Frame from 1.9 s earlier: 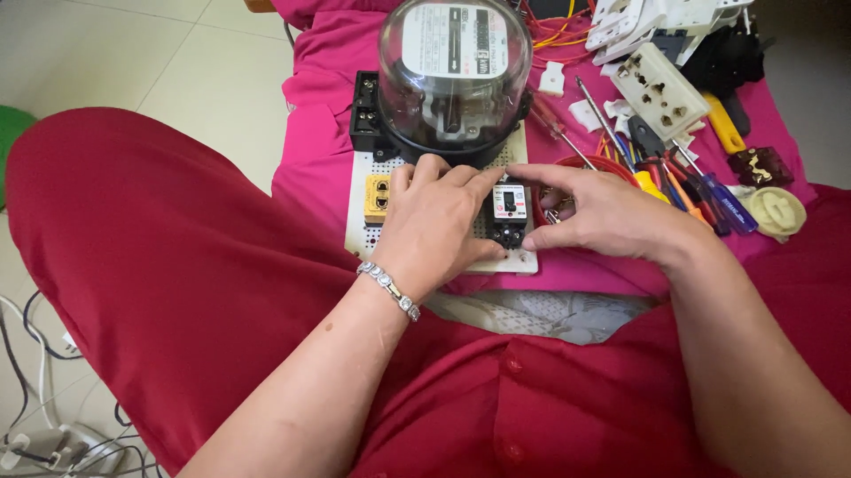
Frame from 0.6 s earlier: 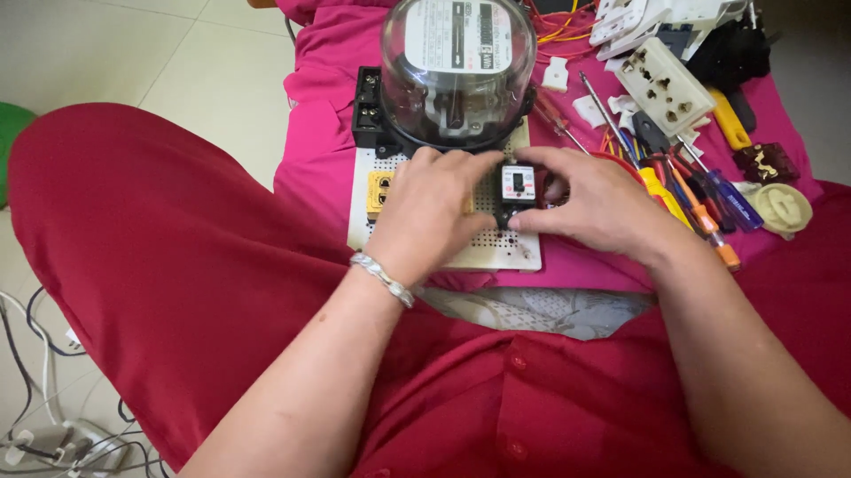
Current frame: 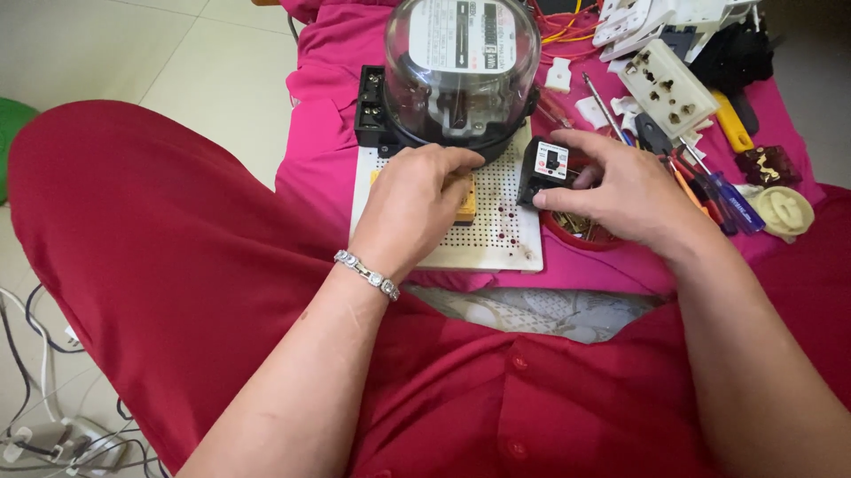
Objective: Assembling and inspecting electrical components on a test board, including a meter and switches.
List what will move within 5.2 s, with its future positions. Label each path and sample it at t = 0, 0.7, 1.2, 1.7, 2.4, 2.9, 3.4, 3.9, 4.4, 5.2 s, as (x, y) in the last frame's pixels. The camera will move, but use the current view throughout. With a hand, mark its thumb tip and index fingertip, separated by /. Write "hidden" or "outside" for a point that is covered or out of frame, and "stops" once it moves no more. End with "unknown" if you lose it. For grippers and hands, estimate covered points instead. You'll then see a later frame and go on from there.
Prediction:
black circuit breaker with white label: (547, 174) (516, 207) (515, 211) (514, 224) stops
left hand: (461, 187)/(476, 159) (479, 225)/(480, 172) (493, 250)/(506, 161) (489, 264)/(500, 180) (493, 263)/(500, 182) (494, 262)/(501, 183) (491, 262)/(502, 183) (495, 272)/(505, 178) (475, 257)/(493, 171) (496, 259)/(494, 179)
right hand: (536, 208)/(557, 141) (521, 249)/(522, 172) (544, 254)/(516, 168) (548, 261)/(521, 185) (542, 269)/(521, 187) (546, 269)/(521, 185) (541, 270)/(519, 185) (543, 264)/(523, 182) (546, 263)/(528, 182) (539, 267)/(520, 182)

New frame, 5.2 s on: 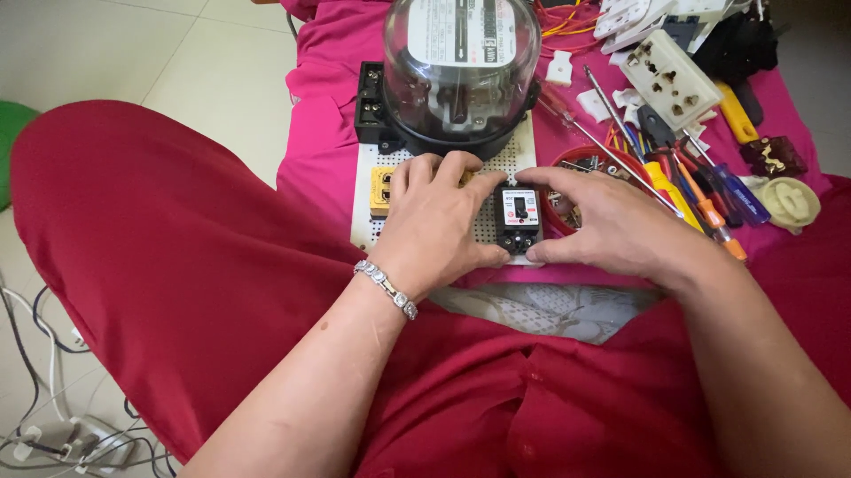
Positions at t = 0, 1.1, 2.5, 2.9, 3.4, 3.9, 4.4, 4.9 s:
black circuit breaker with white label: (519, 218) (522, 210) (540, 192) (553, 175) (535, 196) (518, 227) stops
left hand: (499, 254)/(497, 173) (494, 252)/(500, 162) (495, 279)/(512, 244) (494, 278)/(512, 248) (480, 228)/(473, 186) (497, 267)/(507, 179) (499, 267)/(506, 182) (503, 269)/(496, 179)
right hand: (543, 262)/(524, 176) (543, 255)/(529, 173) (550, 232)/(557, 159) (555, 213)/(574, 141) (549, 240)/(544, 162) (542, 269)/(528, 187) stops

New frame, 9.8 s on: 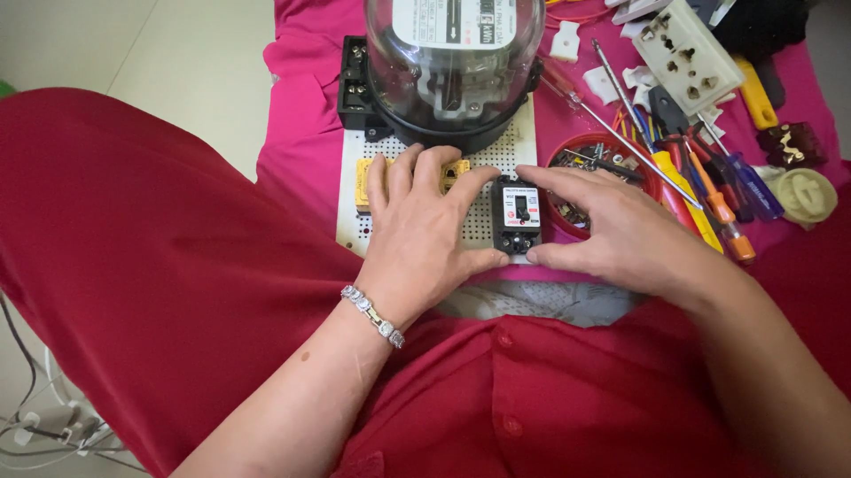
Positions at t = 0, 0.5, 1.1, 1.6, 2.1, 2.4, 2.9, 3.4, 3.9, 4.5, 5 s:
thin dark screw: hidden hidden hidden hidden hidden hidden hidden hidden (591, 183) (617, 167) (645, 142)
right hand: (540, 264)/(522, 174) (544, 255)/(534, 159) (653, 176)/(647, 170) (657, 214)/(651, 216) (631, 208)/(634, 208) (621, 211)/(615, 199) (623, 208)/(616, 198) (632, 197)/(619, 188) (605, 181)/(609, 179) (641, 164)/(626, 147) (659, 161)/(641, 134)

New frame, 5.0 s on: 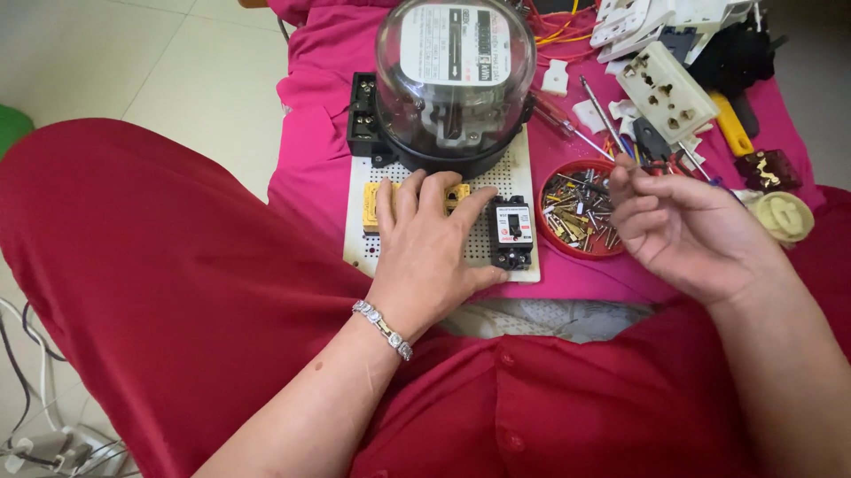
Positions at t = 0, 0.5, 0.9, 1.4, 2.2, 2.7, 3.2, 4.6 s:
thin dark screw: (632, 169) (622, 169) (617, 169) (609, 172) hidden hidden hidden hidden
right hand: (645, 186)/(628, 162) (631, 172)/(609, 164) (620, 178)/(601, 162) (614, 187)/(608, 172) (663, 194)/(659, 183) (677, 214)/(646, 211) (681, 215)/(639, 217) (636, 212)/(643, 209)

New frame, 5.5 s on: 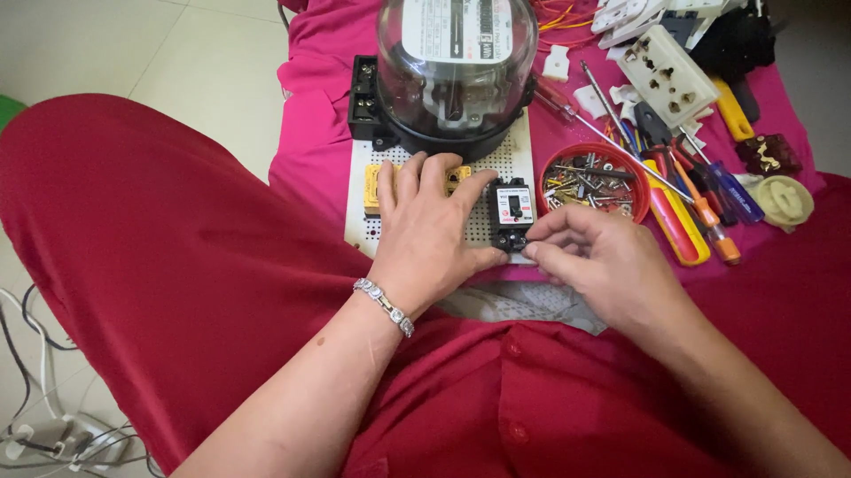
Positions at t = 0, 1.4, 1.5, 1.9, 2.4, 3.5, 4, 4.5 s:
right hand: (535, 257)/(530, 247) (534, 241)/(521, 226) (530, 241)/(517, 227) (533, 249)/(525, 236) (528, 251)/(525, 243) (529, 256)/(524, 244) (552, 249)/(537, 237) (607, 201)/(598, 183)

